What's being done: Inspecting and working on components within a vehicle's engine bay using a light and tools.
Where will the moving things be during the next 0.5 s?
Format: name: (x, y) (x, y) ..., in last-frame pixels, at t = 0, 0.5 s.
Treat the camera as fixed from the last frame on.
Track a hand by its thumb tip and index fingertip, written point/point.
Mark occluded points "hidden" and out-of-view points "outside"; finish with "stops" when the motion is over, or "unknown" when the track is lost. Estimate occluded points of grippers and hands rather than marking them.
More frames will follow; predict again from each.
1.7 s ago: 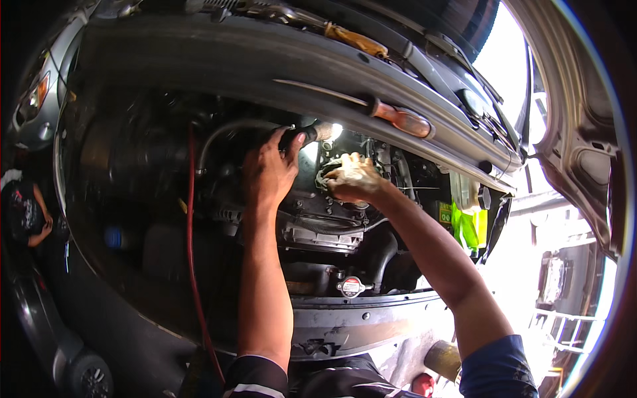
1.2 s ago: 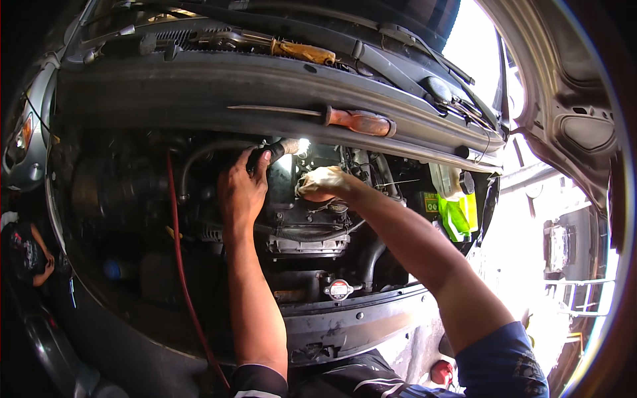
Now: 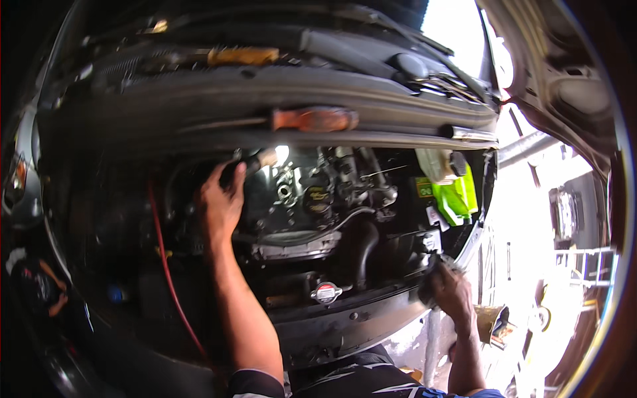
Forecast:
right hand: (433, 278)/(438, 258) (435, 230)/(441, 210)

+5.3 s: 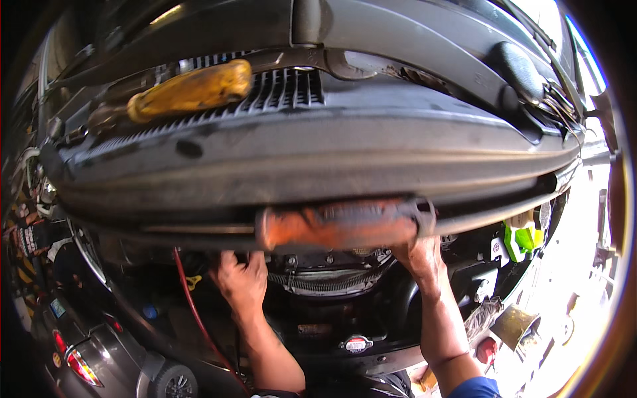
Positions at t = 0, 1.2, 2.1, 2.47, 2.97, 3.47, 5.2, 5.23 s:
dirty grey rag: (482, 318) (482, 318) (482, 318) (482, 318) (482, 318) (482, 318) (458, 361) (459, 361)
thin metal wire rod: hidden hidden (577, 127) (551, 102) (554, 101) (574, 232) (479, 363) (480, 362)
left hand: (252, 242)/(239, 235) (263, 201)/(234, 187) (241, 199)/(232, 194) (241, 199)/(231, 195) (241, 201)/(231, 196) (224, 189)/(214, 185) (450, 379)/(467, 355) (448, 381)/(464, 357)
right hand: (388, 221)/(388, 208) (567, 164)/(562, 143) (593, 142)/(588, 129) (560, 109)/(557, 97) (576, 112)/(572, 106) (569, 268)/(570, 260) (483, 375)/(484, 370) (483, 374)/(483, 369)

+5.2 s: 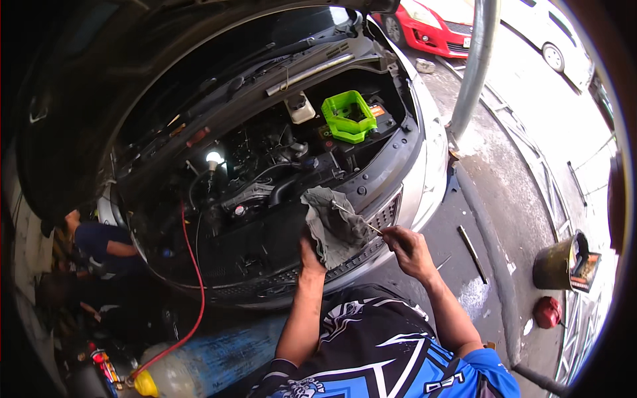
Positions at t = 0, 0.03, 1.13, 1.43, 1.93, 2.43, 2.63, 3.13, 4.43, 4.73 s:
dirty grey rag: (334, 225) (336, 225) (303, 242) (254, 252) (180, 245) (178, 253) stops
thin metal wire rod: (362, 222) (362, 220) (346, 237) (297, 227) (227, 151) (224, 157) (222, 158) (227, 159) (234, 162) hidden
left hand: (308, 225)/(324, 207) (308, 229)/(324, 210) (283, 229)/(292, 223) (231, 242)/(238, 235) (181, 240)/(174, 240) (179, 191)/(180, 190) (188, 170)/(192, 170) (210, 162)/(215, 164) (213, 162)/(217, 166) (211, 158)/(223, 154)
right hand: (387, 238)/(384, 233) (387, 238)/(384, 233) (384, 244)/(383, 244) (349, 212)/(347, 212) (240, 141)/(240, 139) (228, 145)/(227, 144) (225, 147)/(224, 146) (231, 154)/(227, 150) (234, 163)/(238, 159) (242, 139)/(246, 139)

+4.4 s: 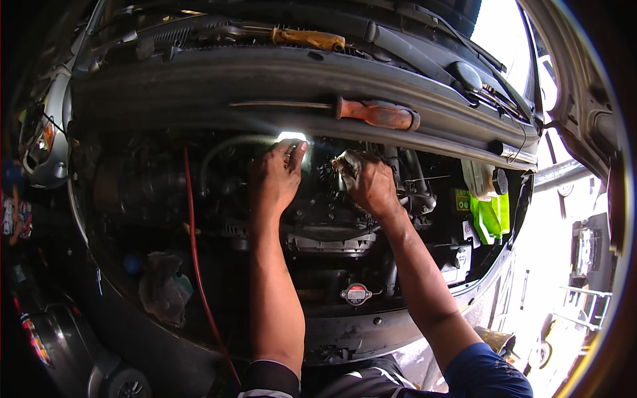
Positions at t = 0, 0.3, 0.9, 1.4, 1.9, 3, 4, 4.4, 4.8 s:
left hand: (303, 143)/(298, 149) (298, 129)/(310, 125) (324, 124)/(330, 120) (339, 127)/(340, 121) (341, 166)/(335, 159) (324, 168)/(323, 162) (329, 160)/(329, 154) (325, 157)/(325, 152) (327, 163)/(325, 159)
right hand: (339, 166)/(345, 161) (371, 133)/(358, 125) (333, 128)/(318, 129) (347, 128)/(328, 127) (348, 162)/(341, 151) (340, 158)/(344, 155) (344, 146)/(352, 133) (345, 147)/(350, 137) (344, 165)/(341, 144)

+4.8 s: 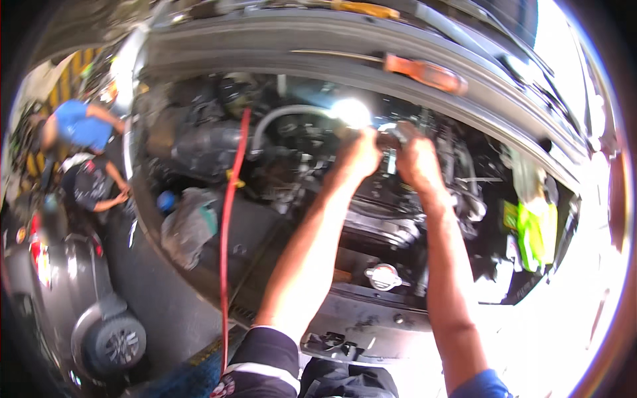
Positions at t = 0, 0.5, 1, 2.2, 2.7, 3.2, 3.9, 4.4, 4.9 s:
left hand: (380, 145)/(379, 141) (368, 148)/(371, 141) (370, 148)/(374, 144) (382, 151)/(386, 143) (383, 155)/(384, 145) (383, 149)/(383, 144) (373, 153)/(376, 142) stops
right hand: (396, 149)/(396, 129) (391, 141)/(393, 124) (388, 137)/(396, 126) (396, 148)/(392, 134) (395, 145)/(390, 129) (394, 142)/(399, 129) (394, 143)/(390, 130) (387, 145)/(390, 125) (389, 144)/(387, 131)

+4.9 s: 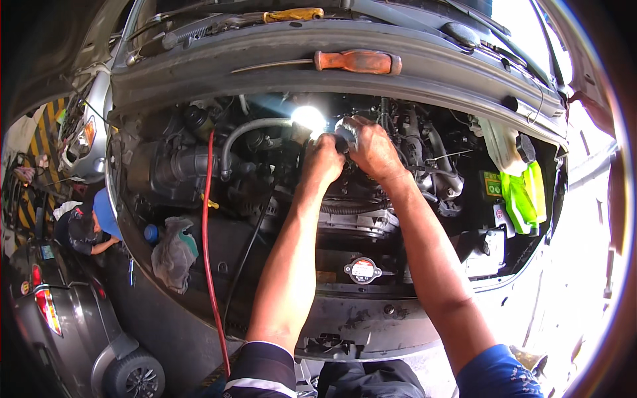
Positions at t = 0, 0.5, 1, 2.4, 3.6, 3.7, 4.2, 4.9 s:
thin metal wire rod: hidden hidden hidden hidden (354, 120) (351, 121) (338, 122) (342, 126)
left hand: (334, 151)/(334, 140) (334, 150)/(335, 143) (337, 152)/(334, 146) (338, 153)/(333, 141) (343, 144)/(339, 137) (351, 143)/(344, 138) (347, 143)/(340, 140) (345, 145)/(340, 145)
right hand: (350, 139)/(346, 127) (351, 144)/(352, 130) (350, 142)/(354, 133) (355, 143)/(355, 127) (351, 112)/(361, 110) (350, 110)/(359, 112) (343, 116)/(348, 117) (340, 115)/(347, 116)

